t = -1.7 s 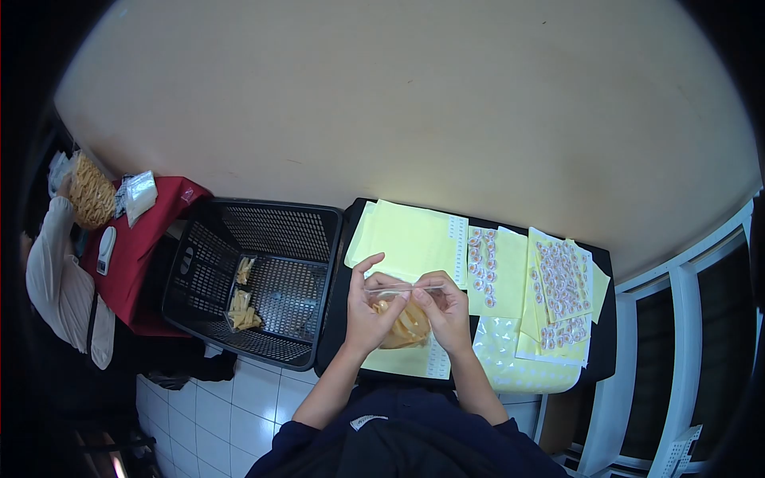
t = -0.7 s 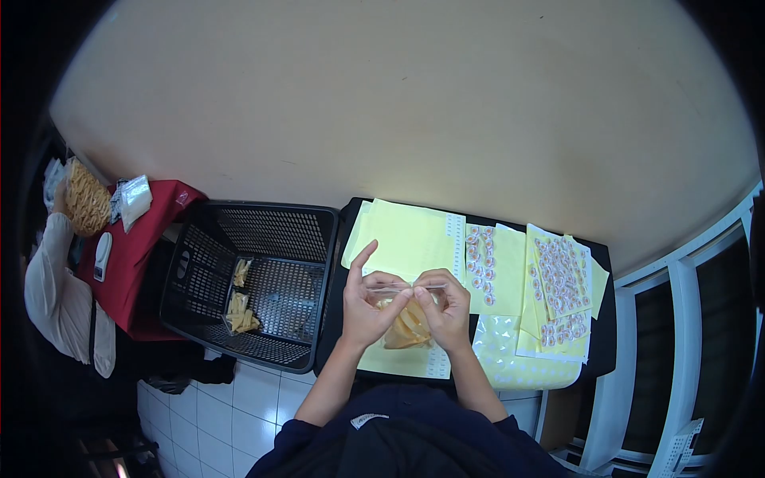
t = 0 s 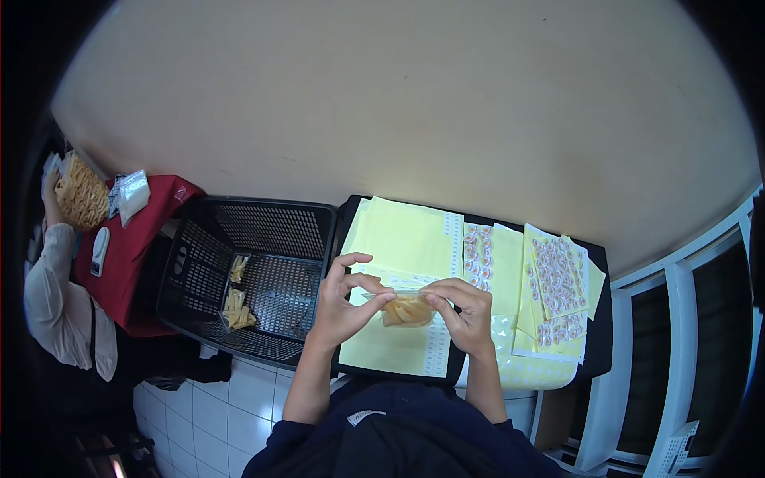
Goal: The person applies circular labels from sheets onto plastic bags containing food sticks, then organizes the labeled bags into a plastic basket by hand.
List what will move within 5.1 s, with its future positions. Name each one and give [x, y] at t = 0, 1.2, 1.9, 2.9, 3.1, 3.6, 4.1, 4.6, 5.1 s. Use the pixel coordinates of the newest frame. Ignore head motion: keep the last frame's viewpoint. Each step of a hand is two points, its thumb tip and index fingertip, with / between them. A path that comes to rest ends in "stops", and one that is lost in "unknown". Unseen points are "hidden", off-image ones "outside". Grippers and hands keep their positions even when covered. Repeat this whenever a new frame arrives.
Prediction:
clear bag of food sticks: [406, 308] [406, 328] [398, 329] [402, 328] [405, 329] [414, 302] [418, 296] [419, 302] [419, 305]
round pink and white label: hidden hidden hidden [480, 280] [474, 283] [459, 287] [437, 293] [428, 297] [423, 300]
left hand: [388, 294]/[367, 258] [404, 307]/[395, 270] [382, 295]/[390, 302] [387, 296]/[394, 303] [390, 297]/[400, 302] [391, 270]/[408, 276] [419, 307]/[408, 274] [425, 310]/[416, 276] [426, 314]/[418, 279]
right hand: [430, 296]/[427, 292] [421, 313]/[422, 311] [479, 284]/[485, 280] [482, 279]/[484, 283] [482, 280]/[483, 283] [433, 312]/[465, 268] [444, 296]/[449, 285] [437, 294]/[439, 288] [430, 295]/[432, 291]

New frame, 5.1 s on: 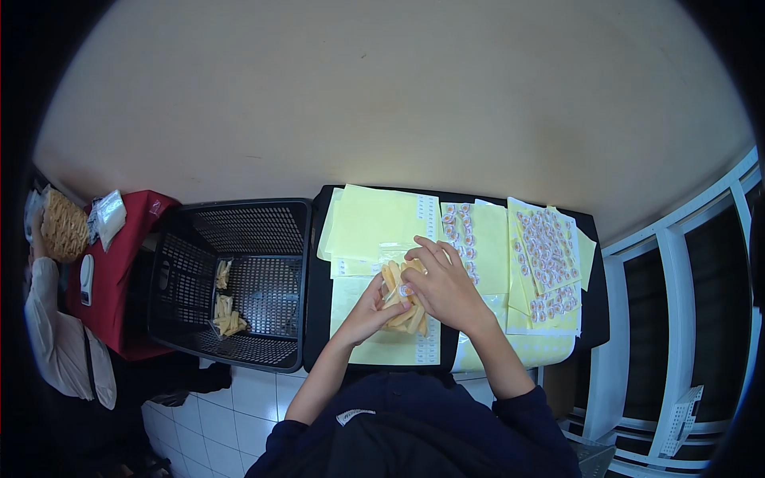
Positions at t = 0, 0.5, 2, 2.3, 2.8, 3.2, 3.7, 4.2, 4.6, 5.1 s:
clear bag of food sticks: [402, 295] [403, 285] [348, 318] [360, 322] [360, 324] [368, 328] [376, 326] [377, 329] [378, 327] [385, 346]
round pink and white label: [405, 290] [406, 285] [340, 316] [349, 320] [350, 321] [368, 328] [379, 329] hidden hidden hidden
small white sticker: hidden hidden hidden hidden hidden hidden [429, 296] [370, 301] [368, 302] hidden
left hand: [410, 304]/[399, 268] [403, 297]/[394, 264] [331, 309]/[346, 301] [343, 312]/[358, 308] [344, 313]/[358, 308] [362, 320]/[364, 307] [377, 323]/[371, 305] [384, 325]/[373, 301] [387, 329]/[376, 303] [370, 338]/[376, 339]
right hand: [412, 284]/[414, 280] [409, 292]/[420, 263] [396, 337]/[415, 306] [421, 307]/[436, 291] [423, 302]/[432, 291] [427, 300]/[429, 296] [428, 298]/[432, 297] [377, 303]/[382, 301] [372, 306]/[378, 306] [383, 342]/[410, 320]

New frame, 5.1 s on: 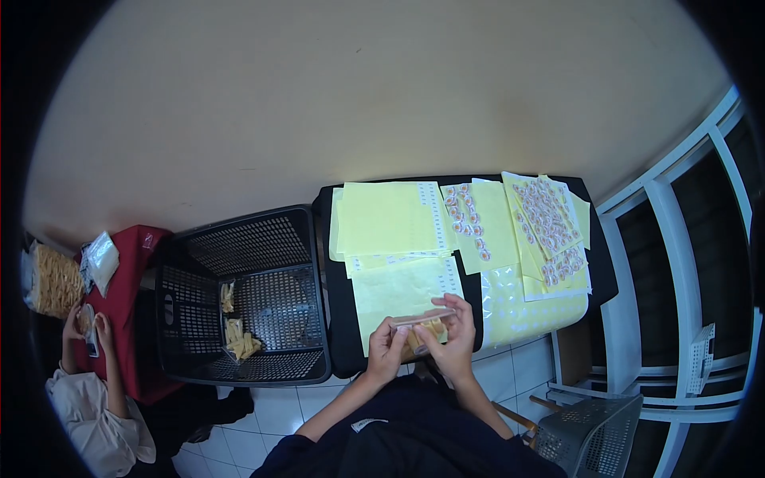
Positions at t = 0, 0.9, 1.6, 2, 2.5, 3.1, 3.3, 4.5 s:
clear bag of food sticks: [422, 332] [618, 446] hidden hidden hidden hidden hidden hidden
clear bag of food sticks: [227, 298] [227, 298] [227, 298] [227, 298] [227, 295] [244, 293] [235, 287] [482, 334]
left hand: [405, 328]/[410, 328] [536, 393]/[539, 379] [465, 399]/[466, 389] [251, 335]/[244, 332] [231, 309]/[226, 301] [243, 297]/[234, 289] [229, 291]/[230, 284] [501, 329]/[495, 316]
right hand: [420, 328]/[442, 301] [638, 443]/[638, 441] [615, 402]/[619, 400] [452, 349]/[459, 337] [438, 335]/[446, 320] [431, 330]/[448, 317] [434, 322]/[444, 313] [510, 316]/[508, 310]

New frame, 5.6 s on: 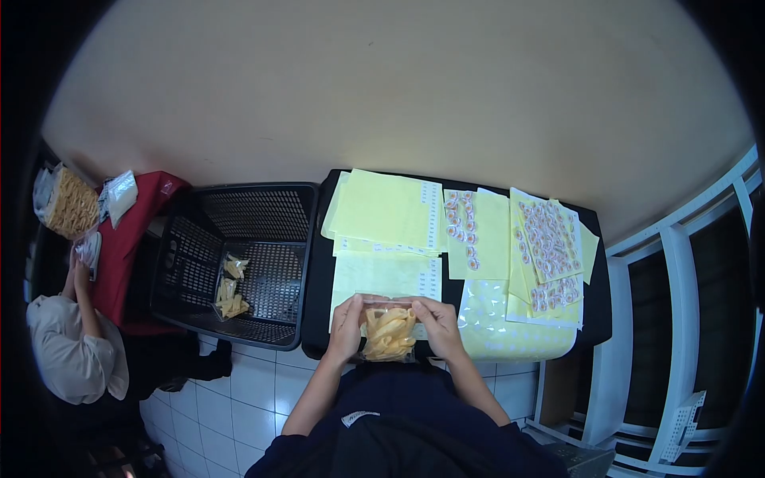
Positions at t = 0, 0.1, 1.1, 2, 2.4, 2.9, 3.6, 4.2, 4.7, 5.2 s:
clear bag of food sticks: [388, 331] [388, 328] [379, 301] [379, 302] [380, 302] [380, 302] [393, 301] [389, 307] [397, 316] [397, 311]
small white sticker: hidden hidden hidden hidden hidden hidden [430, 263] [384, 285] hidden hidden
left hand: [357, 295]/[380, 299] [364, 303]/[382, 301] [359, 284]/[379, 280] [360, 286]/[374, 279] [360, 285]/[375, 279] [360, 285]/[375, 279] [385, 290]/[383, 281] [394, 304]/[390, 285] [384, 295]/[392, 295] [374, 281]/[385, 285]
right hand: [416, 303]/[402, 301] [416, 305]/[402, 302] [424, 279]/[429, 271] [427, 280]/[427, 278] [427, 280]/[425, 278] [427, 276]/[429, 275] [427, 274]/[429, 272] [390, 287]/[392, 286] [394, 295]/[406, 286] [480, 265]/[485, 258]

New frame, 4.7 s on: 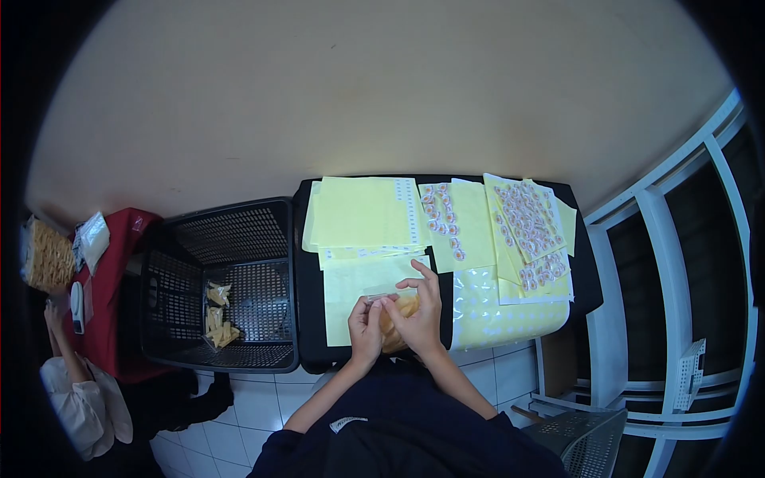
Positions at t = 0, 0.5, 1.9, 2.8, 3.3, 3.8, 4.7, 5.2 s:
clear bag of food sticks: [396, 320] [392, 315] [392, 319] [390, 308] [388, 309] [392, 301] [588, 457] hidden
left hand: [379, 302]/[387, 300] [365, 288]/[376, 291] [383, 296]/[379, 277] [387, 306]/[373, 279] [386, 307]/[367, 275] [386, 296]/[378, 265] [500, 400]/[495, 367] [458, 410]/[451, 388]
right hand: [389, 300]/[400, 290] [466, 255]/[470, 248] [403, 307]/[400, 306] [393, 314]/[415, 275] [395, 321]/[394, 300] [400, 318]/[406, 307] [592, 454]/[597, 463] [579, 447]/[584, 445]

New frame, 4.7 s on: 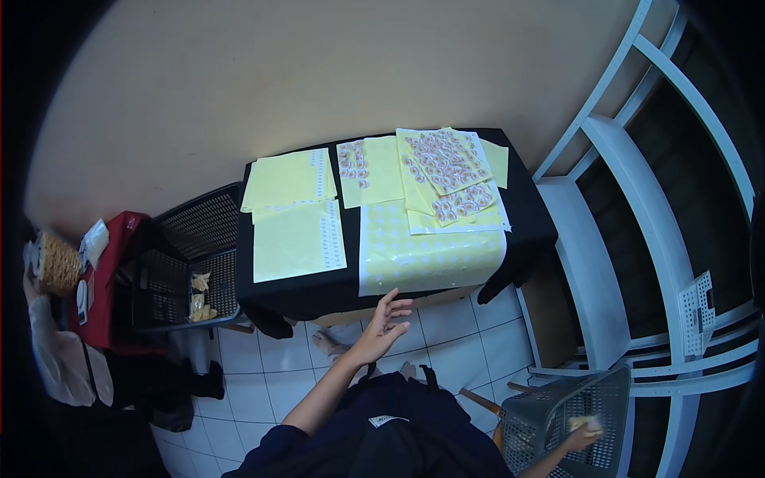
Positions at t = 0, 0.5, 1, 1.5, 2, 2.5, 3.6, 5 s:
clear bag of food sticks: [203, 314] [203, 314] [203, 314] [203, 314] [204, 314] [196, 307] [281, 211] [244, 227]
left hand: [406, 325]/[396, 289] [365, 340]/[358, 316] [222, 310]/[219, 303] [190, 310]/[178, 311] [201, 320]/[185, 317] [200, 306]/[195, 289] [266, 189]/[271, 187] [241, 206]/[227, 190]
right hand: [587, 420]/[597, 432] [571, 413]/[577, 411] [306, 299]/[300, 289] [262, 278]/[264, 265] [258, 276]/[263, 262] [251, 273]/[252, 260] [280, 223]/[287, 199] [244, 203]/[246, 200]

